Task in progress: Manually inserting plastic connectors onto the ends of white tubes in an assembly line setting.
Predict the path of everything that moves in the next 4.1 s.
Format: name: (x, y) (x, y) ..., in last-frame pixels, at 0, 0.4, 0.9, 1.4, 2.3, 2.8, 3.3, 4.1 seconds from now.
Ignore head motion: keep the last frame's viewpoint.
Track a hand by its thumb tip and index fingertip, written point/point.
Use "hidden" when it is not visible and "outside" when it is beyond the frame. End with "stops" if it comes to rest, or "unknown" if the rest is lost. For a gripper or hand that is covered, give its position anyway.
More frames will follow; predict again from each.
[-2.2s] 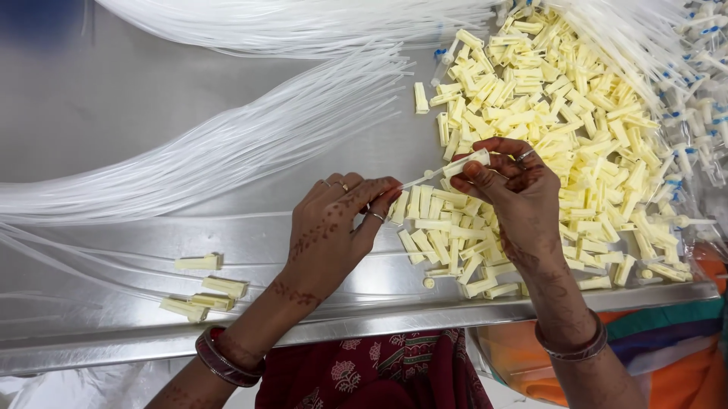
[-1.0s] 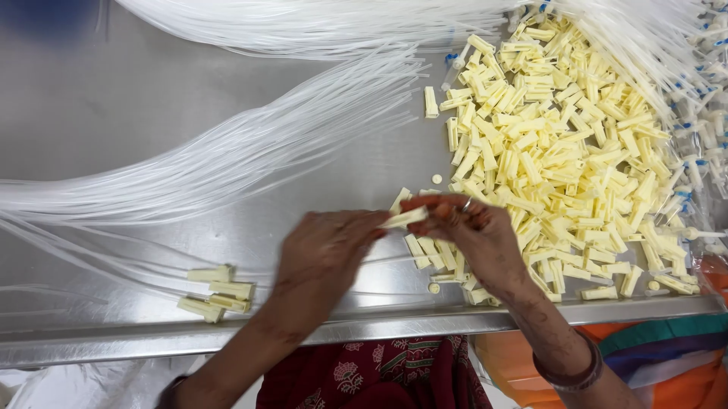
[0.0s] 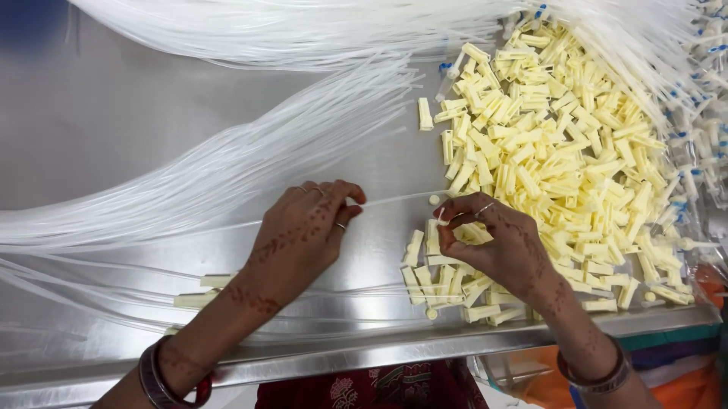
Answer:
yellow plastic connector: (442, 218) (526, 207) (447, 239) (225, 286) (234, 268) stops
yellow plastic connector: hidden hidden hidden hidden (458, 180) (471, 191) (435, 210) hidden
thin white tube: (245, 225) (269, 246) (282, 253) (182, 282) hidden hidden hidden hidden
thin white tube: hidden hidden hidden hidden (258, 205) (258, 237) (262, 238) hidden
left hand: (353, 214)/(354, 203) (408, 242)/(411, 222) (402, 254)/(410, 230) (236, 275)/(236, 251) (386, 195)/(388, 184) (392, 214)/(393, 199) (399, 230)/(395, 216) (331, 170)/(328, 152)
right hand: (436, 245)/(438, 217) (529, 211)/(561, 184) (468, 230)/(480, 208) (471, 260)/(460, 249) (447, 186)/(470, 160) (463, 184)/(480, 165) (438, 200)/(446, 184) (410, 145)/(432, 125)

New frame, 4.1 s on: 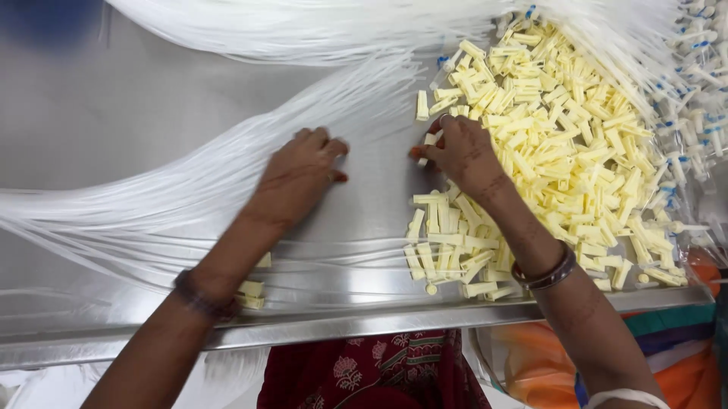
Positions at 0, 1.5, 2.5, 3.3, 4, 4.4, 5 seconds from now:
yellow plastic connector: (430, 145) (436, 227) (263, 211) (263, 211) (263, 211) hidden hidden
yellow plastic connector: (422, 105) (422, 105) (496, 103) (436, 185) (244, 271) hidden hidden
yellow plastic connector: hidden hidden hidden (418, 155) (418, 155) (418, 156) (514, 187)
thin white tube: (284, 176) (299, 241) hidden hidden hidden hidden hidden
thin white tube: hidden (293, 198) (282, 201) (292, 216) (207, 264) hidden hidden
thin white tube: hidden hidden hidden hidden hidden (284, 161) (292, 213)
left hand: (342, 170)/(340, 152) (410, 251)/(412, 210) (397, 181)/(401, 170) (411, 223)/(413, 175) (264, 246)/(262, 229) (357, 156)/(351, 141) (421, 212)/(415, 208)
right hand: (416, 148)/(438, 129) (437, 225)/(435, 218) (491, 123)/(498, 96) (448, 195)/(461, 174) (489, 237)/(474, 219) (422, 172)/(415, 161) (506, 199)/(529, 179)

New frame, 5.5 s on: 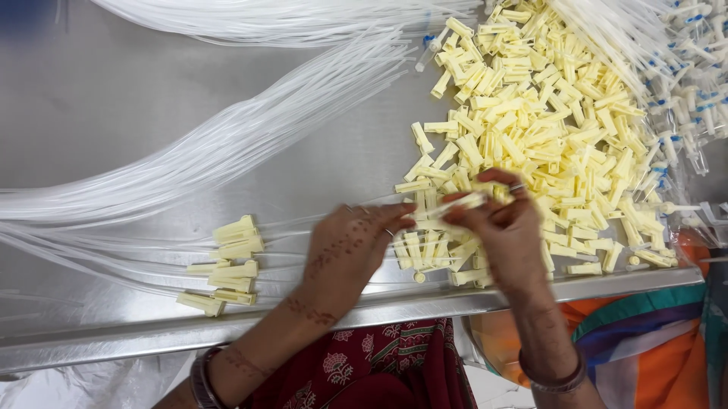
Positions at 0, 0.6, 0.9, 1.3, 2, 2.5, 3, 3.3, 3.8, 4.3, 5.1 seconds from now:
yellow plastic connector: (461, 204) (243, 245) hidden hidden hidden hidden hidden hidden hidden hidden hidden
yellow plastic connector: (422, 137) (422, 137) (419, 150) (475, 170) (503, 187) (458, 205) (474, 206) (436, 216) (196, 240) (80, 281) (80, 281)
thin white tube: hidden hidden (258, 167) (249, 221) (270, 235) (275, 232) (278, 233) (283, 236) (155, 246) hidden hidden
bundle of white tubes: (207, 153) (207, 153) (207, 153) (207, 153) (207, 153) (207, 153) (207, 153) (207, 153) (207, 153) (194, 179) (188, 181)
left hand: (410, 228)/(411, 217) (254, 229)/(250, 201) (329, 147)/(321, 138) (372, 195)/(374, 182) (392, 224)/(396, 204) (380, 232)/(395, 202) (366, 228)/(390, 186) (384, 239)/(403, 195) (175, 247)/(179, 211) (6, 215)/outside (326, 177)/(334, 165)
right hand: (458, 207)/(473, 180) (484, 169)/(470, 164) (423, 150)/(423, 130) (474, 181)/(476, 168) (493, 195)/(502, 176) (456, 215)/(470, 182) (461, 217)/(490, 179) (428, 227)/(457, 187) (479, 195)/(462, 169) (262, 276)/(216, 246) (436, 141)/(443, 125)

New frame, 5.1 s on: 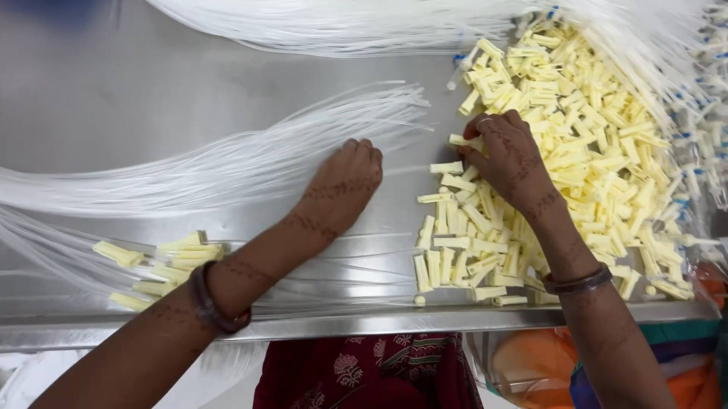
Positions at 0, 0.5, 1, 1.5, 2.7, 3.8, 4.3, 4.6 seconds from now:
yellow plastic connector: (464, 141) (494, 197) (477, 217) (462, 218) (234, 232) stops
yellow plastic connector: (446, 168) (446, 168) (446, 168) (446, 168) (479, 195) (481, 208) (415, 242) (211, 264)
thin white tube: (279, 195) (278, 205) (272, 240) (274, 241) hidden hidden hidden hidden
thin white tube: hidden hidden hidden hidden (277, 194) (287, 239) (284, 255) (179, 265)
left hand: (355, 179)/(364, 168) (372, 197)/(367, 177) (391, 240)/(389, 226) (396, 248)/(392, 234) (333, 181)/(336, 169) (411, 242)/(412, 223) (392, 261)/(397, 227) (206, 262)/(216, 233)
right hand: (465, 151)/(473, 137) (486, 205)/(488, 191) (465, 224)/(477, 209) (452, 229)/(467, 206) (476, 213)/(483, 197) (474, 205)/(491, 193) (445, 243)/(430, 234) (495, 245)/(483, 239)

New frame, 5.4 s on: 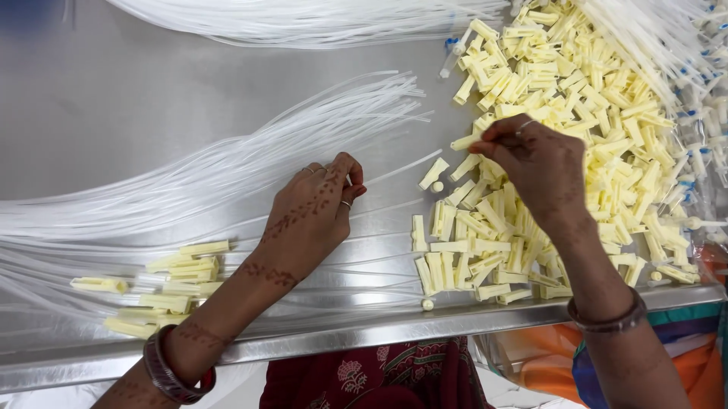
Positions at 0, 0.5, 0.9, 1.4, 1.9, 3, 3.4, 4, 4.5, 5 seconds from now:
yellow plastic connector: (466, 142) (462, 139) (452, 139) (442, 133) (477, 126) (221, 282) stops
yellow plastic connector: hidden hidden hidden hidden hidden (481, 170) (392, 216) (285, 227) (203, 235) (203, 235)
yellow plastic connector: (433, 173) (433, 173) (433, 173) (433, 173) (433, 173) (433, 173) (433, 173) (431, 164) (462, 198) (468, 208)
thin white tube: (250, 220) (257, 199) (254, 203) (254, 202) (251, 198) hidden hidden hidden hidden hidden
thin white tube: hidden hidden hidden hidden hidden hidden hidden (225, 174) (243, 220) (258, 244)
left hand: (353, 194)/(354, 186) (373, 183)/(377, 173) (366, 184)/(371, 175) (365, 187)/(367, 175) (381, 177)/(381, 165) (392, 219)/(398, 191) (357, 230)/(368, 202) (285, 158)/(278, 157) (343, 202)/(360, 190) (389, 233)/(389, 217)
right hand: (483, 145)/(493, 133) (445, 144)/(451, 131) (450, 146)/(467, 129) (446, 146)/(459, 130) (470, 136)/(487, 127) (466, 178)/(491, 148) (460, 200)/(457, 196) (445, 163)/(432, 153) (449, 228)/(451, 208) (468, 216)/(478, 197)

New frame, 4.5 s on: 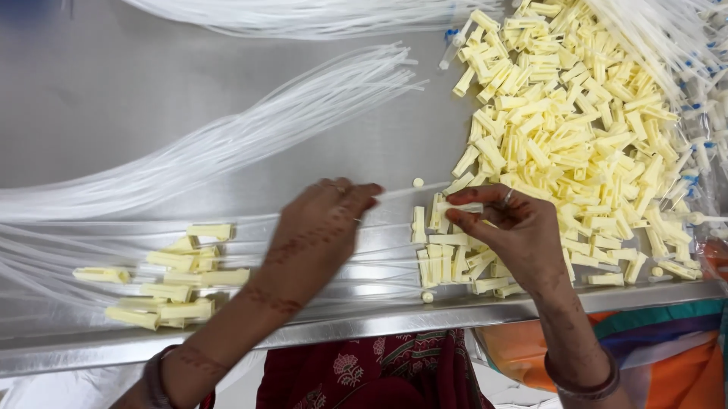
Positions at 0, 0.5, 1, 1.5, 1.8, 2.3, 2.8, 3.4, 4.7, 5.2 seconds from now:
yellow plastic connector: (472, 199) (478, 209) (473, 211) (397, 236) (306, 215) hidden hidden (237, 253) stops
yellow plastic connector: hidden hidden hidden hidden hidden hidden (472, 95) (492, 194) (466, 205) (441, 223)
thin white tube: (253, 217) (267, 242) (266, 246) (255, 240) (218, 223) hidden hidden hidden hidden hidden
thin white tube: hidden hidden hidden hidden hidden hidden (260, 153) (257, 224) (269, 244) (274, 253)
left hand: (352, 201)/(369, 189) (398, 233)/(398, 217) (395, 244)/(401, 224) (356, 242)/(375, 215) (269, 234)/(274, 211) (265, 242)/(259, 227) (333, 125)/(319, 108) (378, 229)/(387, 205) (351, 236)/(379, 192) (405, 243)/(409, 221)
right hand: (458, 229)/(461, 208) (478, 217)/(489, 198) (475, 219)/(490, 194) (441, 225)/(430, 214) (455, 237)/(436, 236) (495, 180)/(487, 170) (470, 117)/(464, 92) (495, 201)/(504, 173) (449, 219)/(484, 182) (445, 229)/(484, 193)

